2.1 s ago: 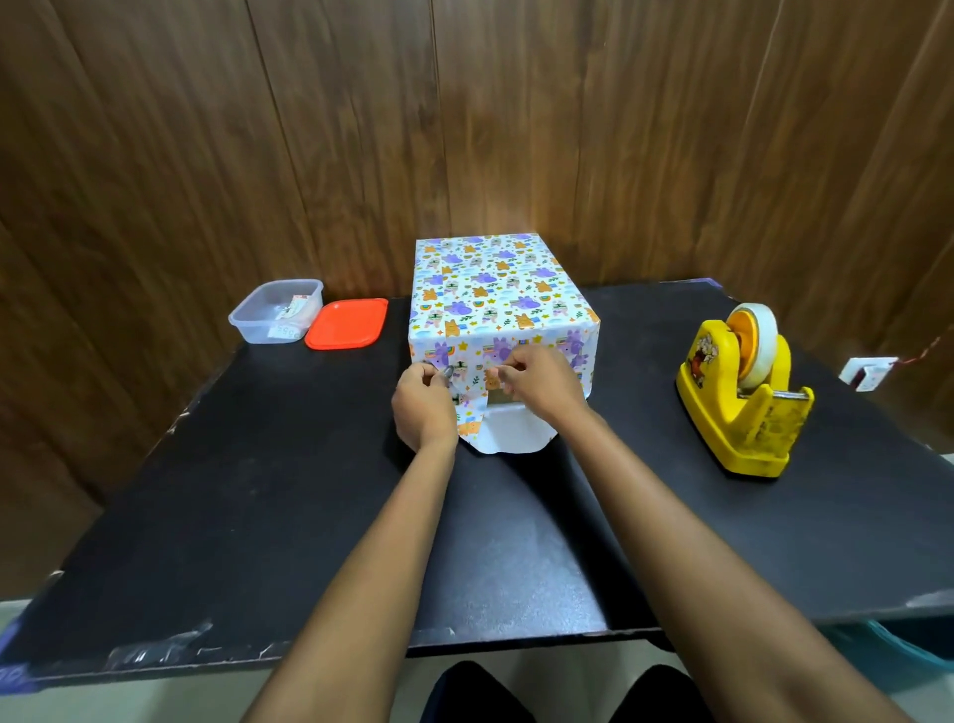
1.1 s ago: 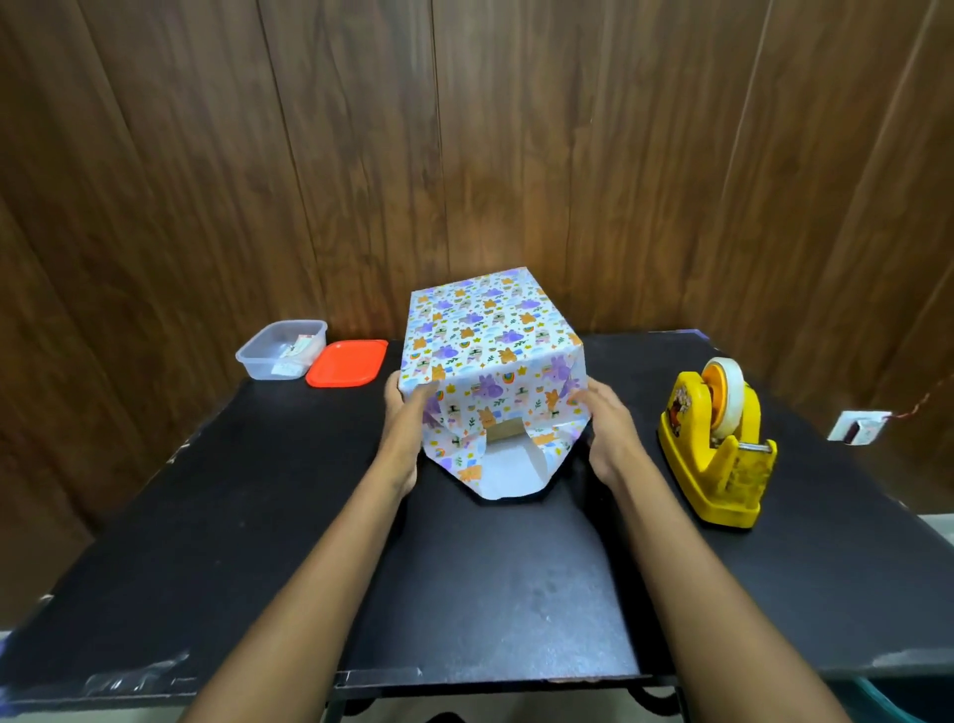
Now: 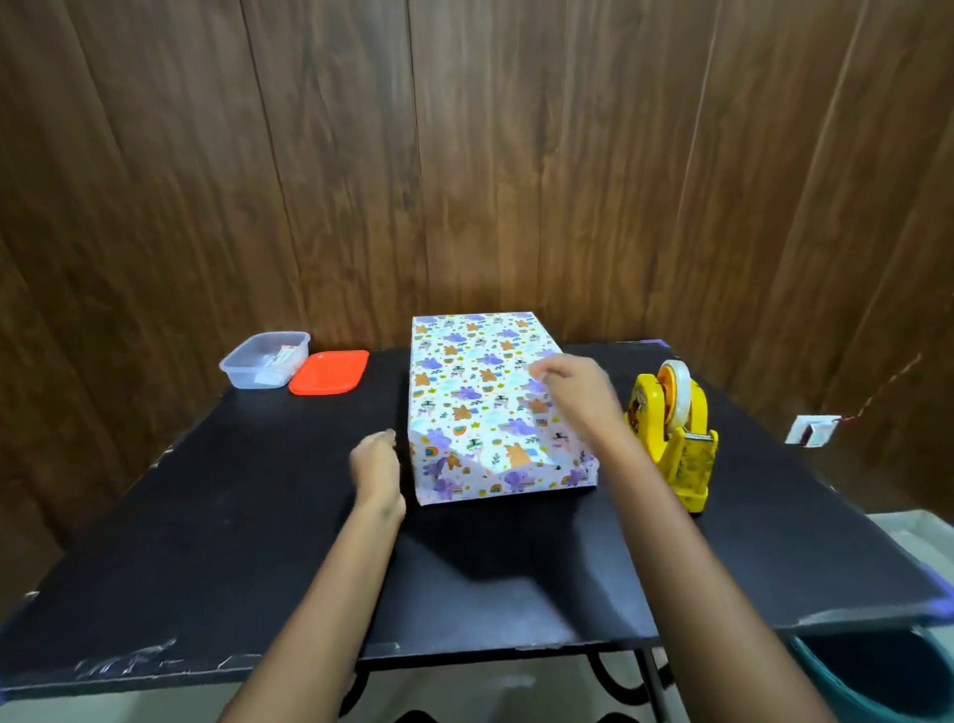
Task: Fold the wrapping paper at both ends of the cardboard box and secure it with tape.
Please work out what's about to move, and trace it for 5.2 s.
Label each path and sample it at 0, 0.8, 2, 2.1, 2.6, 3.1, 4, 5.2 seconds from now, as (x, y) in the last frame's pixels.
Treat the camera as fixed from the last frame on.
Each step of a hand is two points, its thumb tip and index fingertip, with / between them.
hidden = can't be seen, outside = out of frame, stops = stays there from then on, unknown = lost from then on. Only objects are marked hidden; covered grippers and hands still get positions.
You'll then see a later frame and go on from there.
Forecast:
box wrapped in patterned paper: (489, 405) (491, 394) (493, 390) (492, 390) (491, 388) (488, 373) (494, 355) (495, 355)
left hand: (395, 437)/(404, 435) (436, 424)/(439, 432) (460, 459)/(450, 474) (459, 460)/(449, 476) (459, 463)/(460, 480) (453, 442)/(422, 428) (482, 441)/(513, 401) (488, 452)/(516, 410)
right hand: (549, 375)/(528, 376) (568, 403)/(560, 420) (554, 449)/(555, 458) (553, 448)/(555, 461) (543, 458)/(545, 470) (528, 431)/(535, 451) (537, 416)/(553, 424) (697, 432)/(696, 454)

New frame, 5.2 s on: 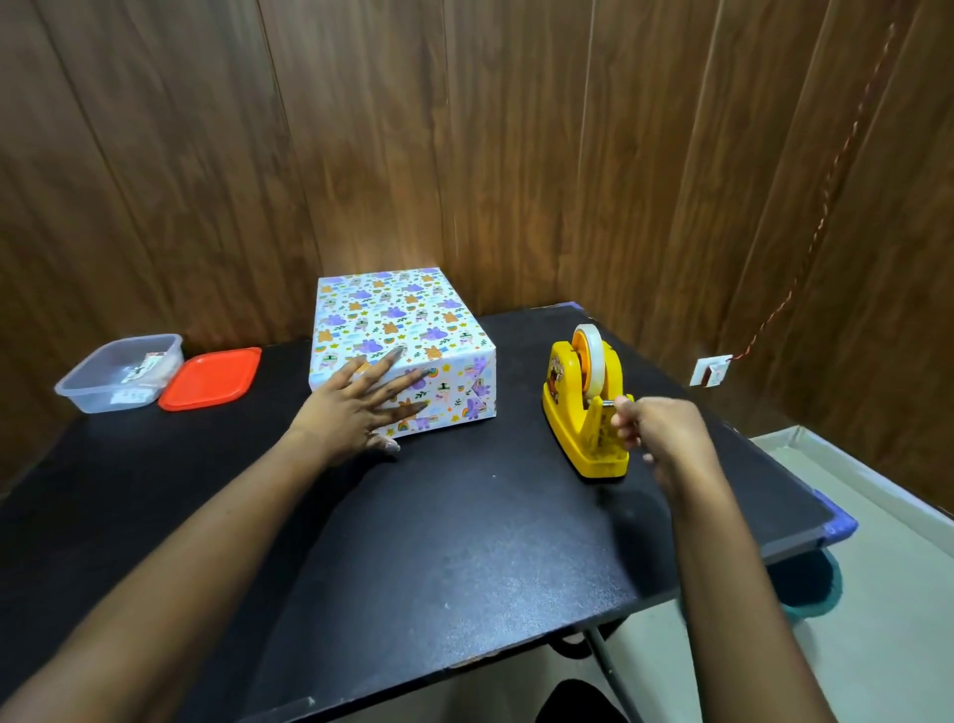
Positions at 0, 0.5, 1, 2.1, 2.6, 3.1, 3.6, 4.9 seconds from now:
left hand: (404, 448)/(430, 398) (403, 441)/(423, 392) (402, 439)/(427, 390) (395, 430)/(414, 388) (396, 427)/(415, 387) (395, 427)/(411, 390) (392, 430)/(413, 397) (523, 405)/(528, 397)
right hand: (614, 398)/(615, 422) (613, 404)/(605, 429) (451, 424)/(450, 437) (421, 417)/(432, 432) (409, 420)/(411, 433) (416, 412)/(414, 430) (433, 421)/(456, 421) (603, 359)/(602, 386)

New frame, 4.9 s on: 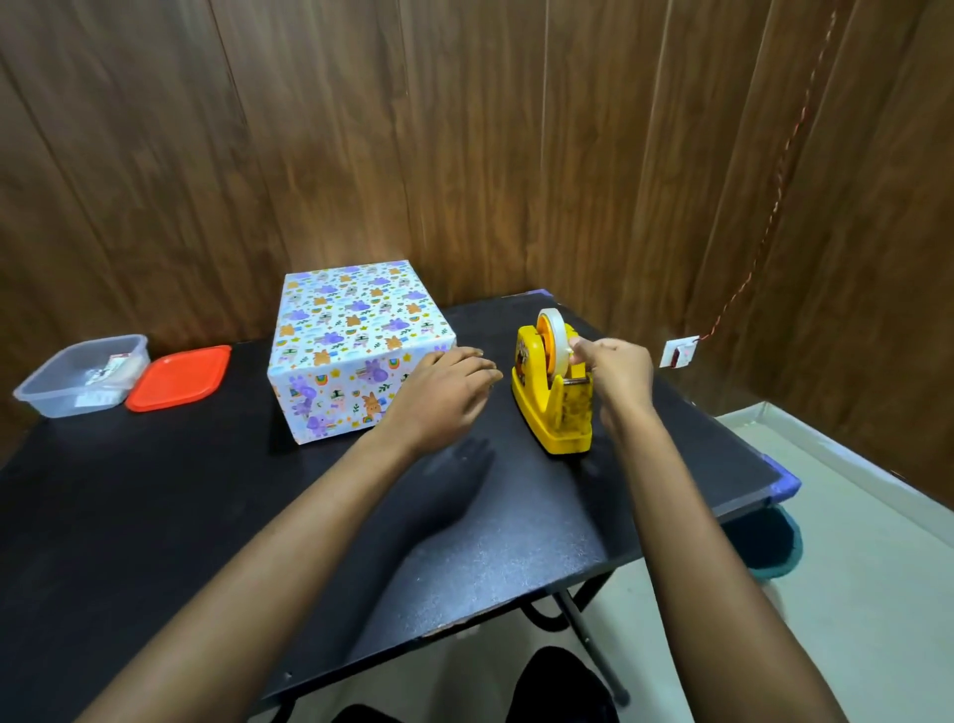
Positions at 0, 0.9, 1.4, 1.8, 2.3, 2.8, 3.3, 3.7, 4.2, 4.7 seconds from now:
yellow tape dispenser: (552, 385) (552, 385) (543, 367) (543, 377) stops
left hand: (487, 387)/(493, 380) (419, 386)/(405, 337) (414, 398)/(397, 341) (415, 397)/(397, 340) (412, 386)/(399, 337) (411, 380)/(401, 337) (418, 390)/(400, 337) (416, 380)/(399, 340) (407, 378)/(403, 330) (478, 356)/(487, 331)
right hand: (563, 340)/(562, 366) (572, 406)/(568, 434) (482, 406)/(490, 420) (470, 409)/(466, 419) (428, 382)/(432, 385) (428, 382)/(431, 384) (439, 375)/(470, 375) (448, 380)/(464, 386) (460, 363)/(461, 367) (535, 354)/(549, 371)

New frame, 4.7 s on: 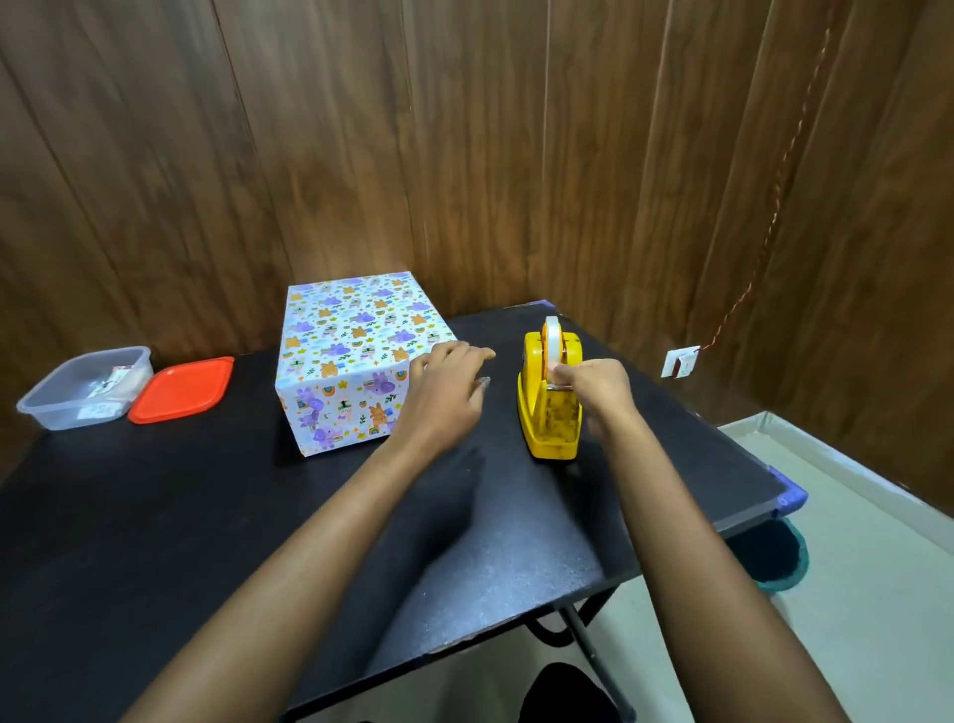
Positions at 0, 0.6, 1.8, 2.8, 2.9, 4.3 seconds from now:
box wrapped in patterned paper: (362, 352) (362, 352) (362, 352) (374, 350) (376, 350) (384, 352)
left hand: (482, 369)/(491, 343) (464, 377)/(472, 353) (405, 386)/(415, 364) (324, 404)/(321, 364) (325, 406)/(321, 365) (334, 397)/(314, 370)
right hand: (539, 365)/(553, 383) (557, 378)/(553, 408) (557, 392)/(544, 406) (347, 416)/(344, 434) (339, 417)/(330, 429) (334, 418)/(362, 442)

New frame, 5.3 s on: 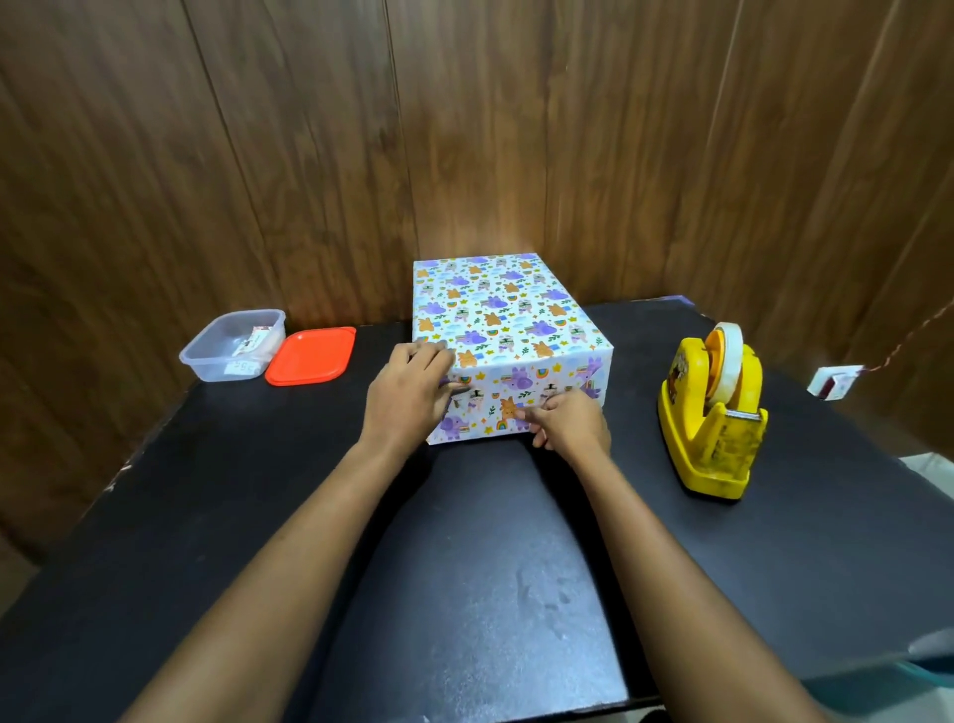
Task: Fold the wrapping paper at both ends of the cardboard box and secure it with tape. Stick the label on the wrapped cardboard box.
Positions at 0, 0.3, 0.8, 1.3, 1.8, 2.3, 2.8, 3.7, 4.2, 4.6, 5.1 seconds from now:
white gift label with floral border: hidden hidden hidden hidden hidden (245, 345) (217, 310) (371, 387) (380, 384) (372, 367) (367, 371)
left hand: (451, 394)/(444, 364) (452, 406)/(443, 369) (409, 351)/(424, 340) (202, 329)/(215, 325) (168, 318)/(182, 314) (201, 327)/(212, 324) (207, 330)/(212, 318) (336, 359)/(324, 364) (344, 361)/(340, 361) (340, 354)/(350, 349) (318, 355)/(326, 354)
right hand: (512, 404)/(531, 432) (516, 411)/(531, 433) (530, 369)/(517, 377) (334, 322)/(322, 328) (250, 325)/(249, 331) (257, 332)/(257, 344) (238, 315)/(234, 324) (341, 329)/(336, 343) (375, 346)/(377, 364) (383, 330)/(390, 336) (404, 351)/(412, 370)

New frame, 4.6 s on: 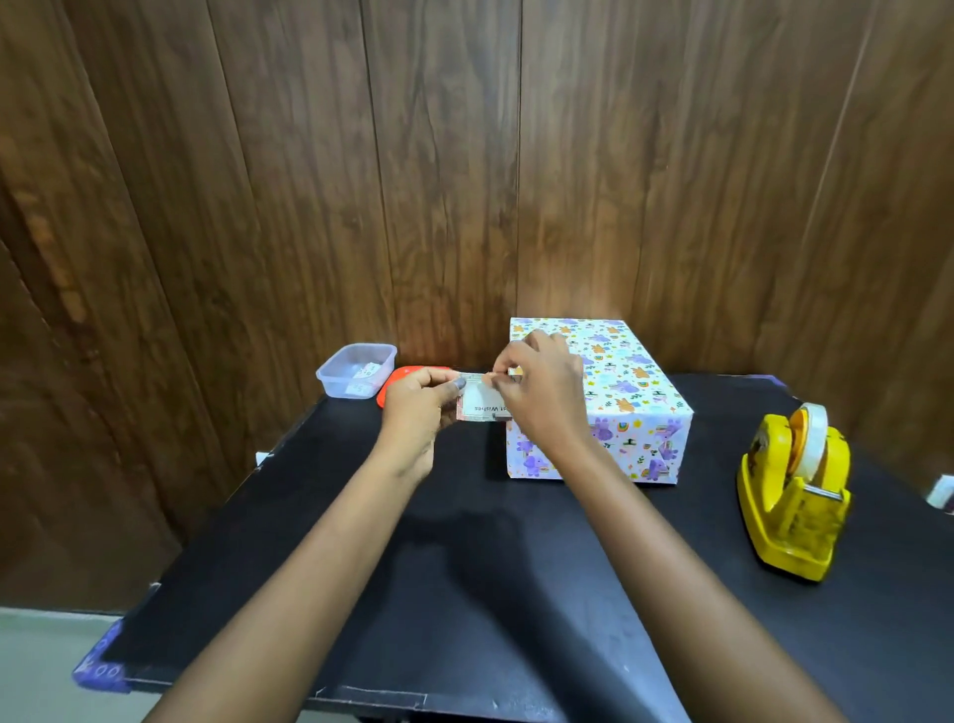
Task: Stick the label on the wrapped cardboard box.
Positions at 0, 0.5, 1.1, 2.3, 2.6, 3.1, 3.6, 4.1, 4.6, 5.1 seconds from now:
white gift label with floral border: (481, 398) (478, 400) (495, 405) (483, 429) (487, 430) (484, 437) (477, 438) (478, 444) (488, 437) (483, 429)
left hand: (459, 385)/(467, 381) (441, 383)/(449, 383) (459, 409)/(461, 408) (490, 396)/(490, 409) (491, 397)/(495, 408) (487, 407)/(492, 416) (481, 411)/(487, 421) (487, 417)/(489, 426) (481, 407)/(486, 417) (471, 404)/(485, 414)
right hand: (495, 370)/(499, 375) (508, 389)/(515, 405) (526, 385)/(533, 378) (500, 406)/(499, 417) (511, 409)/(506, 425) (507, 417)/(504, 429) (497, 418)/(494, 427) (500, 428)/(493, 437) (494, 415)/(487, 424) (498, 423)/(488, 428)

